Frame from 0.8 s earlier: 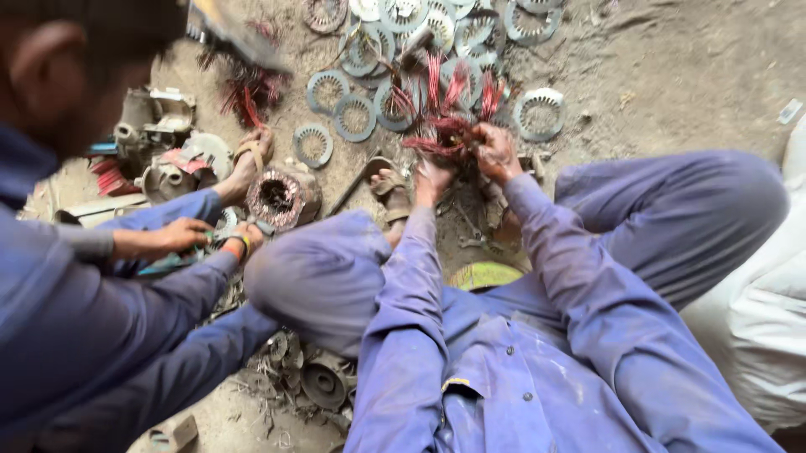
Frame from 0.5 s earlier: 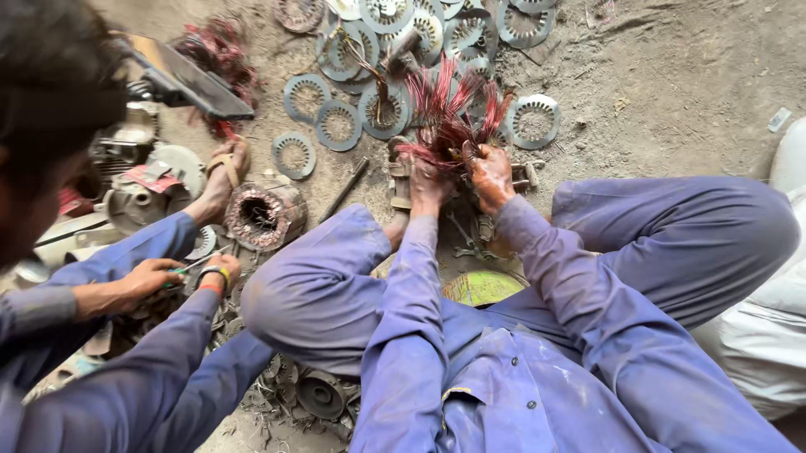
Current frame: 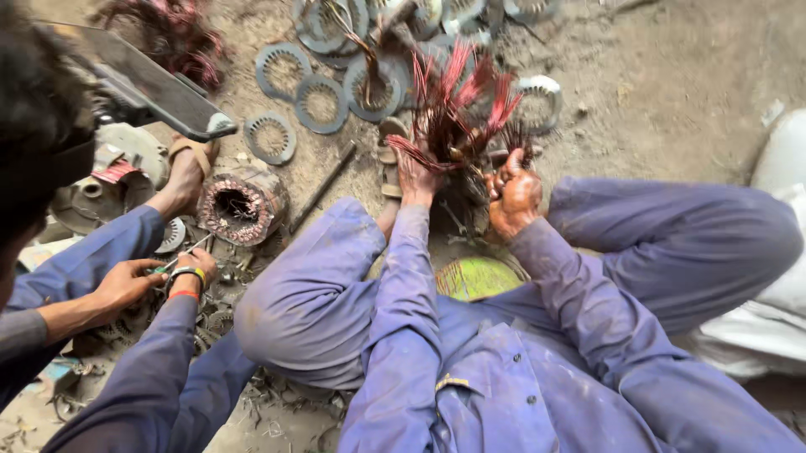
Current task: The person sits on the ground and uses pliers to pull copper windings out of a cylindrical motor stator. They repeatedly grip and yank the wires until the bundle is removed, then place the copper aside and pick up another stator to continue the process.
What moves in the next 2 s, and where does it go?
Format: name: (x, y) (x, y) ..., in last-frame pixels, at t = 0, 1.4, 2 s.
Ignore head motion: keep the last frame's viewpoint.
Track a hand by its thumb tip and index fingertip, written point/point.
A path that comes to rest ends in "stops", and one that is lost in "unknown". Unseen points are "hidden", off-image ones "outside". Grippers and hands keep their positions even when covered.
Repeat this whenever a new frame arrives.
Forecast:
small bundle of copper wire: (516, 138) (652, 71) outside
left hand: (297, 189)/(274, 173) (587, 132)/(590, 91) (297, 12)/outside
right hand: (520, 147)/(509, 174) (677, 88)/(651, 116) (616, 74)/(595, 78)

